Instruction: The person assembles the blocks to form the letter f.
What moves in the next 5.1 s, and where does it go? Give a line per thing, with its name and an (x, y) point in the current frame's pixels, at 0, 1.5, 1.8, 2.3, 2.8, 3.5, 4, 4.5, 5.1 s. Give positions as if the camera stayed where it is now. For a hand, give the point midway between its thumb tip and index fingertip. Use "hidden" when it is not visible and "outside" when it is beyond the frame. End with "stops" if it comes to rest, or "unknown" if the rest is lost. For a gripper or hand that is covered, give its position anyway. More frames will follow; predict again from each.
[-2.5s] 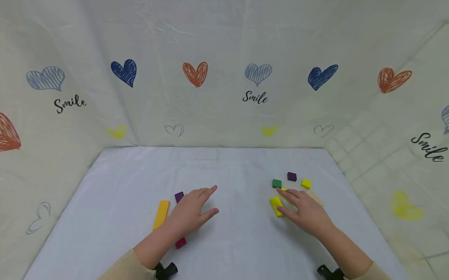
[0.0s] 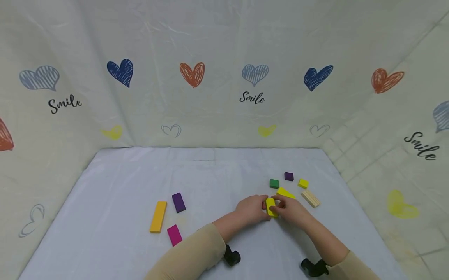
yellow rectangular block: (272, 208) (226, 212) (226, 218) stops
left hand: (276, 211) (231, 213) (231, 220) (230, 222) (228, 219) (201, 203) (185, 201) (184, 204) (185, 205)
right hand: (277, 205) (235, 212) (235, 217) (233, 220) stops

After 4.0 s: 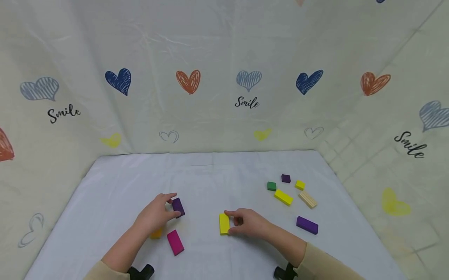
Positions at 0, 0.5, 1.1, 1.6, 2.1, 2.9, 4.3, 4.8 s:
dark purple rectangular block: (178, 207) (178, 207) (178, 207) (185, 203) (202, 200) (218, 202) (222, 205) (222, 204)
left hand: (184, 205) (182, 208) (183, 209) (190, 204) (208, 201) (224, 203) (228, 205) (228, 206)

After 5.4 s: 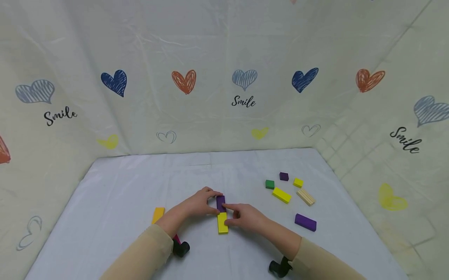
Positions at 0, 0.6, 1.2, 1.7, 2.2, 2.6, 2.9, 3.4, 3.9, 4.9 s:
long orange block: (158, 215) (158, 215) (158, 215) (158, 215) (158, 215) (158, 215) (152, 219) (154, 219) (153, 218) (164, 198)
left hand: (227, 205) (227, 205) (217, 198) (191, 198) (168, 209) (167, 215) (166, 217) (168, 217) (164, 213) (172, 193)

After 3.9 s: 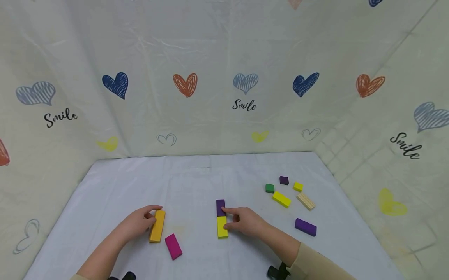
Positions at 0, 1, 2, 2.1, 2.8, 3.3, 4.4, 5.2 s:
long orange block: (157, 226) (168, 206) (210, 184) (213, 184) (220, 186) (220, 187) stops
left hand: (163, 216) (172, 196) (213, 176) (216, 176) (223, 179) (223, 180) (223, 182) (224, 184)

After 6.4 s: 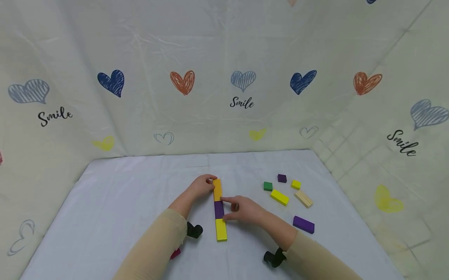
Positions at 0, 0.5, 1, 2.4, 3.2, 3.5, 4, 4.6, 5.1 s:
magenta rectangular block: (175, 254) (175, 254) (175, 254) (175, 254) (171, 245) (173, 244) (176, 234) (181, 207) (191, 187)
left hand: (222, 183) (222, 183) (220, 180) (178, 227) (177, 244) (179, 243) (183, 236) (188, 209) (198, 189)

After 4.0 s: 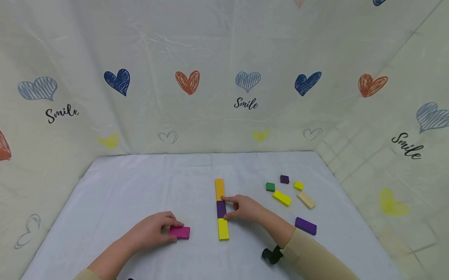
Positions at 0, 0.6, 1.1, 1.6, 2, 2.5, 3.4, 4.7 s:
magenta rectangular block: (180, 233) (185, 205) (194, 186) (203, 183) (206, 183) stops
left hand: (185, 235) (191, 209) (201, 189) (208, 184) (211, 183) stops
right hand: (228, 209) (228, 209) (228, 209) (228, 209) (228, 209) (228, 209) (228, 208) (272, 209)

